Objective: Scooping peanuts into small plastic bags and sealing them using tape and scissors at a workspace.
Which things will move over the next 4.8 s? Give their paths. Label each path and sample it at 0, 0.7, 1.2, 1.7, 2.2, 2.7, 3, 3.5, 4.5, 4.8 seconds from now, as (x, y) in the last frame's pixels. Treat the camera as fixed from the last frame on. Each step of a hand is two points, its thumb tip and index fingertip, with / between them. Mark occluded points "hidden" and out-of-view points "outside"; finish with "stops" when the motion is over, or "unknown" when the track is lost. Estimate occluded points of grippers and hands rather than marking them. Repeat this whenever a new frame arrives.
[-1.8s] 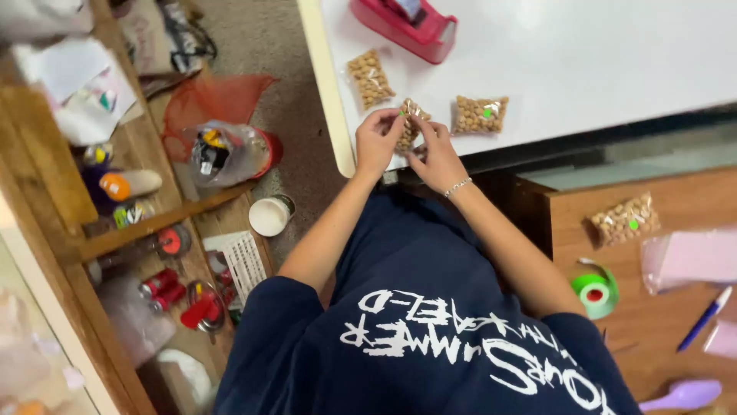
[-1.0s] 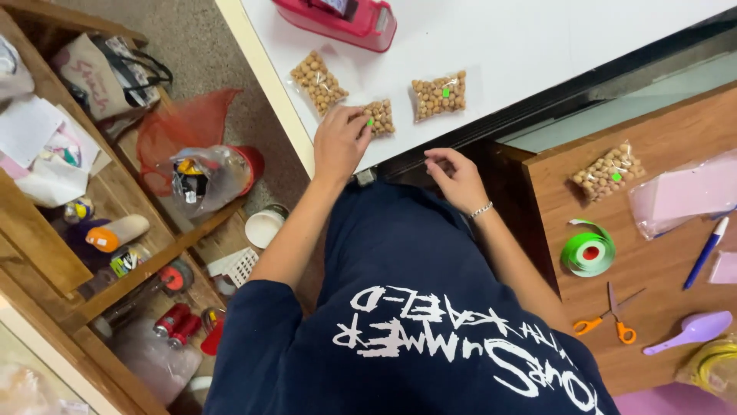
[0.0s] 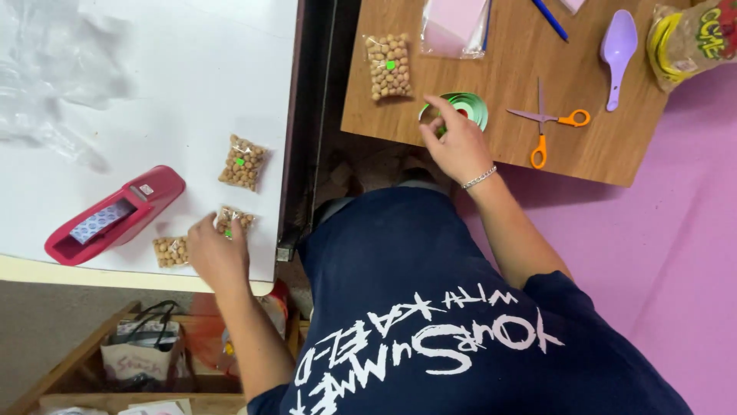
roll of green stickers: (463, 113) (463, 113) (468, 116) (484, 115) (485, 116) (476, 118) (468, 120) (458, 124) stops
left hand: (235, 221)/(216, 216) (429, 123)/(416, 109) (475, 134)/(479, 134) (508, 137)/(523, 126) (519, 136)/(528, 127) (489, 134)/(495, 130) (464, 129)/(472, 124) (279, 207)/(285, 203) (170, 272)/(174, 267) (159, 285)/(162, 282)
right hand: (423, 130)/(423, 100) (457, 157)/(450, 134) (465, 139)/(463, 127) (491, 138)/(493, 133) (498, 138)/(500, 130) (495, 141)/(498, 137) (486, 140)/(489, 134) (487, 84)/(478, 94) (165, 246)/(168, 226) (165, 259)/(165, 232)

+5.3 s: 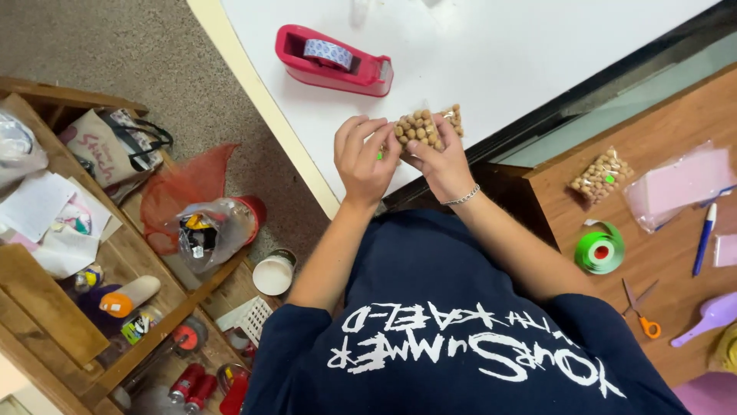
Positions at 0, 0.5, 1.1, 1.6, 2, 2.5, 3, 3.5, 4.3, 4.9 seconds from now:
small bag of peanuts: (375, 154) (375, 154) (375, 154) (375, 154) (381, 161) hidden hidden hidden hidden (542, 159)
small bag of peanuts: (451, 120) (451, 120) (451, 120) (451, 120) (451, 120) (447, 127) (481, 126) (600, 175) (609, 194) (564, 174)
small bag of peanuts: (418, 133) (452, 134) (483, 187) (516, 202) (569, 214) (587, 223) (661, 257) (613, 206) (631, 213) (593, 190)
left hand: (392, 128)/(393, 125) (444, 147)/(449, 144) (496, 186)/(474, 138) (487, 193)/(469, 162) (388, 180)/(377, 149) (446, 150)/(443, 109) (497, 153)/(481, 117) (636, 197)/(607, 161) (648, 215)/(632, 180) (553, 170)/(567, 165)
right hand: (410, 141)/(418, 117) (461, 141)/(456, 119) (489, 189)/(487, 158) (521, 211)/(532, 187) (581, 216)/(588, 197) (608, 226)/(618, 211) (691, 261)/(681, 248) (644, 200)/(638, 194) (655, 212)/(657, 197) (618, 198)/(615, 178)

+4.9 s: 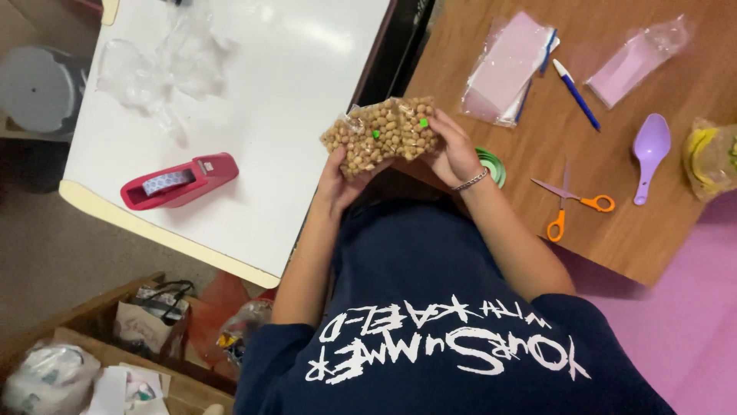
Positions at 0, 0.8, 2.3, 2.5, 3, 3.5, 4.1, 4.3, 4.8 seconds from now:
small bag of peanuts: (341, 138) (245, 187) (226, 198) (227, 196) (235, 199) stops
small bag of peanuts: (371, 135) (262, 173) (243, 182) (245, 182) (252, 183) stops
small bag of peanuts: (416, 126) (283, 152) (264, 152) (259, 153) (265, 158) stops
left hand: (341, 145)/(367, 127) (256, 177)/(244, 180) (235, 192)/(202, 196) (222, 202)/(204, 202) (229, 202)/(205, 199) (393, 139)/(388, 133) (506, 81)/(471, 49) (499, 83)/(477, 64) (514, 83)/(508, 67)
right hand: (428, 120)/(419, 106) (276, 147)/(275, 134) (273, 152)/(264, 141) (272, 159)/(259, 144) (353, 191)/(344, 186) (426, 226)/(410, 227) (541, 257)/(516, 236) (570, 257)/(550, 231) (580, 193)/(575, 170)

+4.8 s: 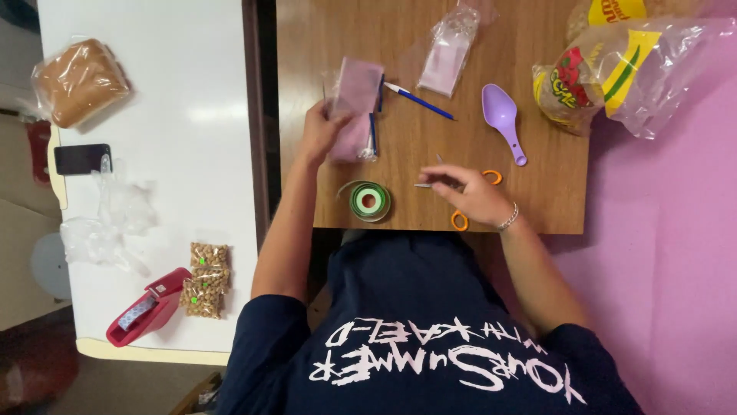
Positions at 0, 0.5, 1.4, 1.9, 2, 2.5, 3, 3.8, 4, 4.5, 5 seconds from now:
roll of green stickers: (370, 202) (370, 202) (361, 195) (359, 183) (359, 183) (360, 183) (376, 167) (315, 158) (318, 163) (325, 140) (306, 129)
pack of plastic bags with blue strip: (355, 110) (326, 121) (192, 208) (184, 206) stops
left hand: (353, 116)/(344, 106) (340, 121)/(328, 109) (196, 211)/(174, 206) (221, 166)/(204, 152) (281, 165)/(276, 153) (341, 155)/(338, 154) (264, 178)/(263, 178) (311, 168)/(311, 152) (311, 172)/(311, 156) (314, 146)/(310, 134) (296, 136)/(292, 131)
right hand: (434, 188)/(421, 170) (333, 103)/(320, 83) (361, 215)/(359, 174) (376, 179)/(376, 160) (382, 177)/(379, 164) (360, 192)/(360, 181) (365, 182)/(372, 163) (312, 176)/(312, 159) (324, 174)/(323, 150) (331, 148)/(346, 140) (317, 154)/(318, 135)

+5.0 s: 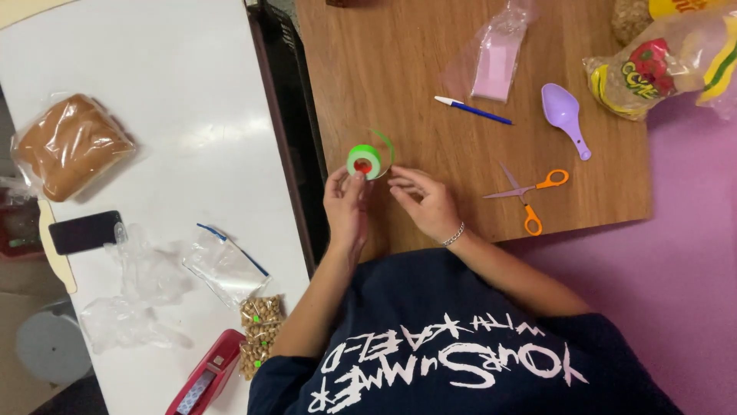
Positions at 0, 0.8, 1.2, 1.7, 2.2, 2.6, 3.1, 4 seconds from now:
roll of green stickers: (364, 163) (382, 167) (435, 18) outside stops
small clear empty plastic bag: (463, 69) (463, 69) (466, 64) (469, 58) (471, 53) (508, 40) (575, 173) (586, 216)
left hand: (359, 173)/(349, 167) (381, 181)/(372, 162) (364, 147)/(369, 142) (371, 149)/(377, 144) (375, 150)/(378, 147) (370, 152)/(369, 147) (594, 188)/(591, 120) (566, 271)/(576, 256)
right hand: (393, 190)/(391, 169) (389, 164)/(384, 153) (440, 9)/outside outside (526, 0)/(526, 0) outside (616, 163)/(630, 133) (676, 152)/(670, 151)

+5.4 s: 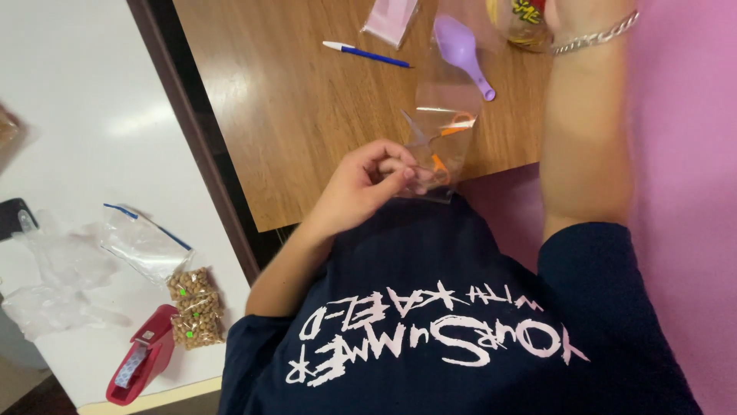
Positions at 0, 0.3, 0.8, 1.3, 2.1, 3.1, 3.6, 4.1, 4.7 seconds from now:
small clear empty plastic bag: (443, 121) (414, 113) (411, 127) (390, 121) (393, 138) (392, 144) (398, 143) (390, 157) (406, 144)
left hand: (412, 174)/(417, 164) (398, 155)/(369, 94) (380, 120)/(380, 120) (371, 120)/(373, 115) (376, 123)/(381, 123) (383, 124)/(390, 130) (394, 136)/(397, 128) (338, 109)/(340, 104) (406, 148)/(403, 147)
right hand: (466, 11)/(460, 7) (421, 68)/(414, 64) (423, 94)/(398, 97) (401, 110)/(400, 109) (399, 121)/(398, 126) (396, 134)/(392, 129) (399, 142)/(401, 143) (403, 142)/(401, 145) (409, 139)/(408, 134)

